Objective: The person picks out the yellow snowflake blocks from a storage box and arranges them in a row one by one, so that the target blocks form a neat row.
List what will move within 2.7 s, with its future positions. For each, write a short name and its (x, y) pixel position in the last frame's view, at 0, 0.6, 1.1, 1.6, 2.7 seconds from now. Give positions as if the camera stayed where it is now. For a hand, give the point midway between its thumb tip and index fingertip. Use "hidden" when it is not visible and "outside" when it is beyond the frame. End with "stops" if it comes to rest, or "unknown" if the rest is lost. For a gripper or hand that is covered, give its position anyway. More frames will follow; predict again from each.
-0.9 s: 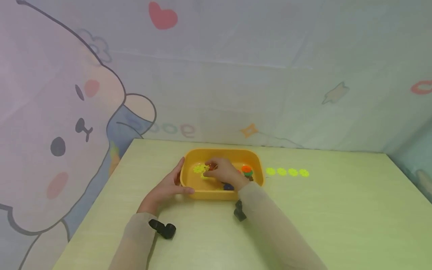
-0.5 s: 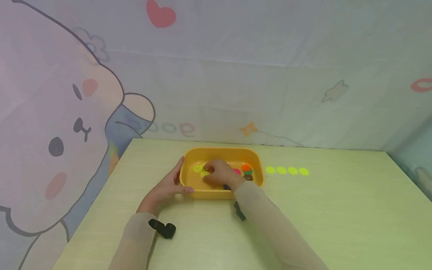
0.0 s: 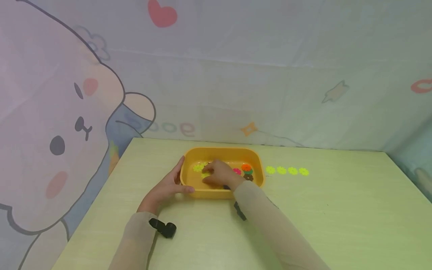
yellow snowflake block: (206, 175) (206, 176) (206, 175) (206, 175) (241, 154)
right hand: (202, 174) (204, 174) (204, 175) (203, 175) (236, 154)

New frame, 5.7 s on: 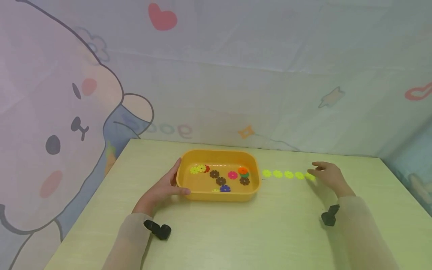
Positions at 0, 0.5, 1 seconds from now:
right hand: (303, 164) (284, 144) (253, 138)

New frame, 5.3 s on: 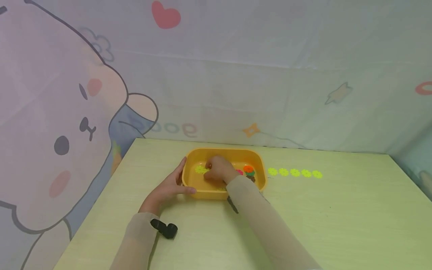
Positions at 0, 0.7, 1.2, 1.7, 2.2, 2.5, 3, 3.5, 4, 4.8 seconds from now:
yellow snowflake block: (205, 170) (207, 166) (217, 156) (266, 148) (318, 157) (328, 164) (331, 173) (329, 174) stops
right hand: (206, 171) (206, 165) (214, 156) (261, 148) (308, 155) (318, 163) (322, 170) (321, 172) (315, 158) (251, 136)

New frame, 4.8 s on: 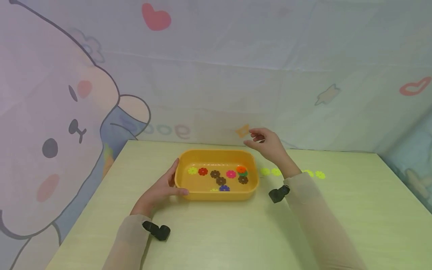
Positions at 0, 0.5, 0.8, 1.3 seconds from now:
right hand: (243, 137) (206, 148) (195, 157) (191, 164)

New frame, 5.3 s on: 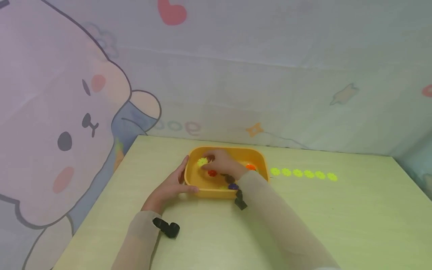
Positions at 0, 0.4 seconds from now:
yellow snowflake block: (203, 162) (237, 149)
right hand: (202, 161) (234, 150)

